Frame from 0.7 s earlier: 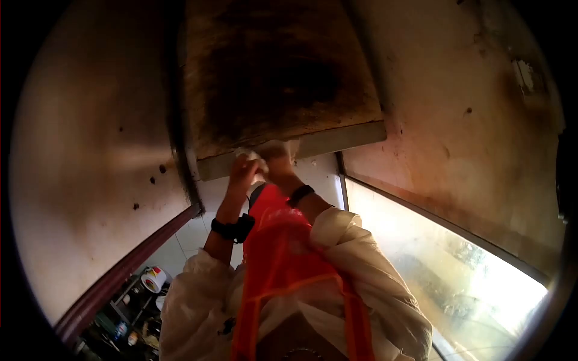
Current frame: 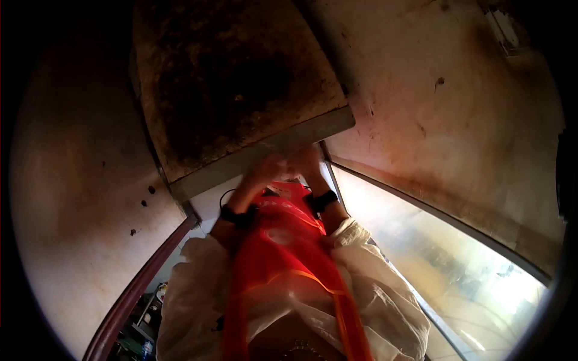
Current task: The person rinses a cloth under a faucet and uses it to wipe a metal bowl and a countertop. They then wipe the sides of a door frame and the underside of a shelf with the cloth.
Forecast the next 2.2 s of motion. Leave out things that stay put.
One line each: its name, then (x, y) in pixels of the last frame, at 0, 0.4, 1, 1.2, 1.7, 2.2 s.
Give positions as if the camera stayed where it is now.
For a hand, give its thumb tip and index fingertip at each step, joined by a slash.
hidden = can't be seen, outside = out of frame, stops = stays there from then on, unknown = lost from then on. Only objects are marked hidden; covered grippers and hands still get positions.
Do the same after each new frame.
white cloth: (285, 162) (322, 148) (246, 163) (229, 176) (267, 150) (331, 147)
left hand: (285, 170)/(286, 164) (279, 163)/(279, 163) (189, 177)/(198, 176) (174, 204)/(180, 200) (270, 163)/(271, 160) (315, 148)/(319, 135)
right hand: (292, 156)/(293, 155) (369, 138)/(365, 135) (263, 156)/(261, 153) (237, 173)/(235, 169) (294, 146)/(296, 143) (356, 151)/(354, 150)

